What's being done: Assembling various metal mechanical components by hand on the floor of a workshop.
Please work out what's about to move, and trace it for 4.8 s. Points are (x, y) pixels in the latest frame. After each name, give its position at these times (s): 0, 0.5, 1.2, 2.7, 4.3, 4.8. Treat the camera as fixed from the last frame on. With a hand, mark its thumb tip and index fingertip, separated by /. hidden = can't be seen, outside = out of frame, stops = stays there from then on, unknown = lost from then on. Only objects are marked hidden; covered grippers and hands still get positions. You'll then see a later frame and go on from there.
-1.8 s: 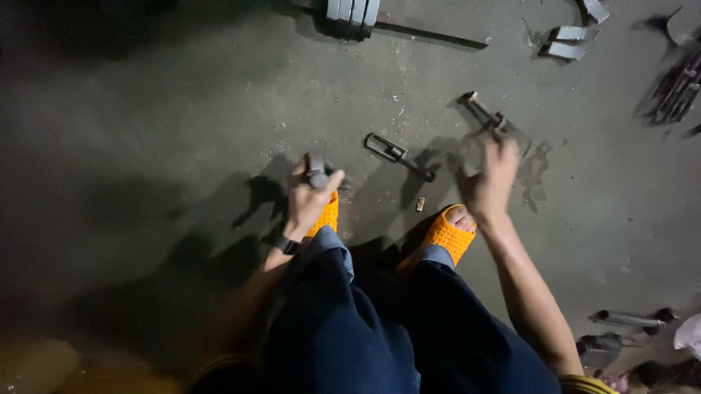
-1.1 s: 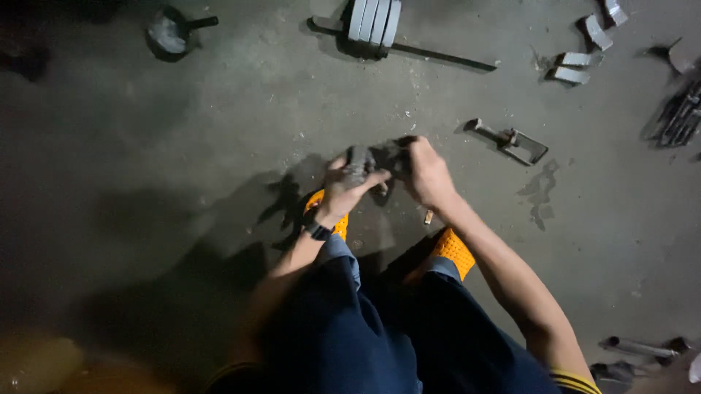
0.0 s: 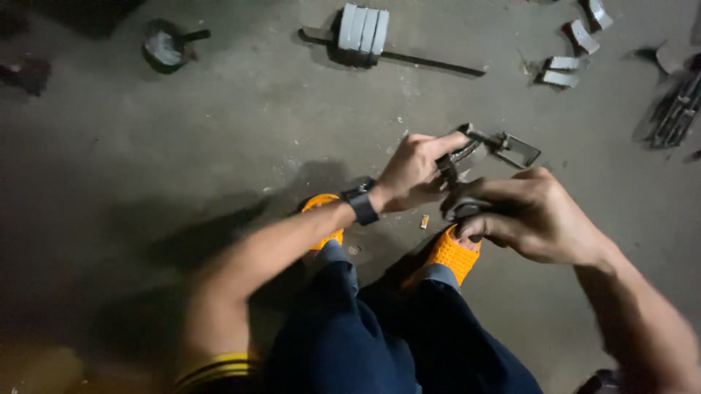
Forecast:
bolt clamp with curved brake shoe: (458, 164) (435, 135) (415, 128) (414, 147) outside outside
dark steel loop clamp with bolt: (471, 210) (446, 168) (503, 192) (425, 212) (394, 169) (399, 170)
left hand: (456, 165)/(468, 150) (449, 143)/(441, 131) (411, 144)/(419, 105) (428, 175)/(422, 182) outside unknown
right hand: (458, 237)/(445, 209) (431, 164)/(438, 157) (489, 178)/(498, 175) (426, 179)/(410, 195) (423, 191)/(422, 179) (472, 206)/(472, 198)

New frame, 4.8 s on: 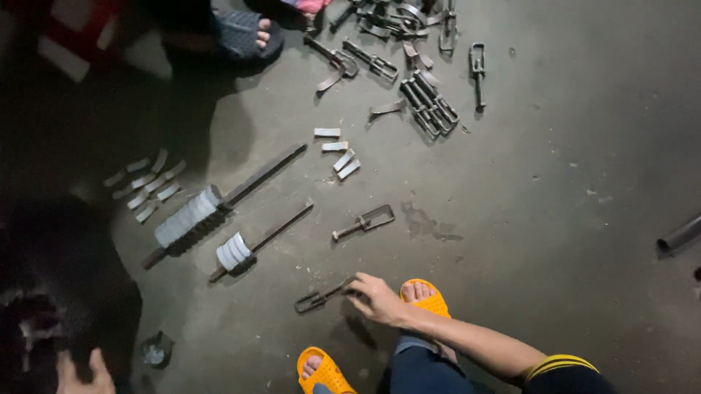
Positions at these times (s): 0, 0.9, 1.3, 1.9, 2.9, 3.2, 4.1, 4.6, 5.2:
steel loop clamp with long hex bolt: (370, 60) (365, 111) (297, 274) (221, 382) (199, 291) (199, 298) (238, 322) (257, 331) (250, 327)
curved silver brake shoe: (242, 247) (242, 247) (242, 247) (244, 248) (209, 320) (229, 311) (228, 317) (248, 326) (237, 335)
small pale curved lining pad: (348, 170) (348, 170) (348, 170) (348, 170) (348, 170) (348, 170) (348, 170) (346, 172) (320, 220)
right hand: (349, 293)/(344, 289) (361, 107)/(358, 112) (286, 276)/(287, 258) (258, 264)/(256, 257) (216, 344)/(213, 341) (154, 339)/(160, 322) (240, 295)/(207, 266) (335, 192)/(315, 186) (344, 192)/(339, 191)

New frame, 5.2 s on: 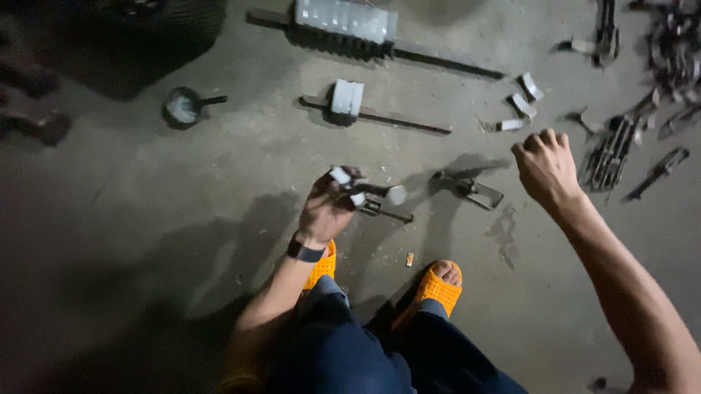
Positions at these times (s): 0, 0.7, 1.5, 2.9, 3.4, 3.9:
steel loop clamp with long hex bolt: (367, 190) (431, 195) (450, 211) hidden (331, 195) (405, 115)
curved silver brake shoe: (346, 185) (377, 179) (396, 191) hidden hidden (380, 149)
small pale curved lining pad: (482, 158) (425, 201) (424, 193) hidden hidden hidden
thin curved metal strip: hidden hidden hidden hidden (663, 124) (433, 157)
left hand: (339, 183)/(348, 175) (389, 193)/(396, 159) (405, 195)/(402, 194) unknown
right hand: (519, 156)/(516, 151) (426, 216)/(446, 219) (447, 231)/(470, 200) (688, 134)/(693, 138) (650, 118)/(665, 134) (436, 182)/(459, 164)

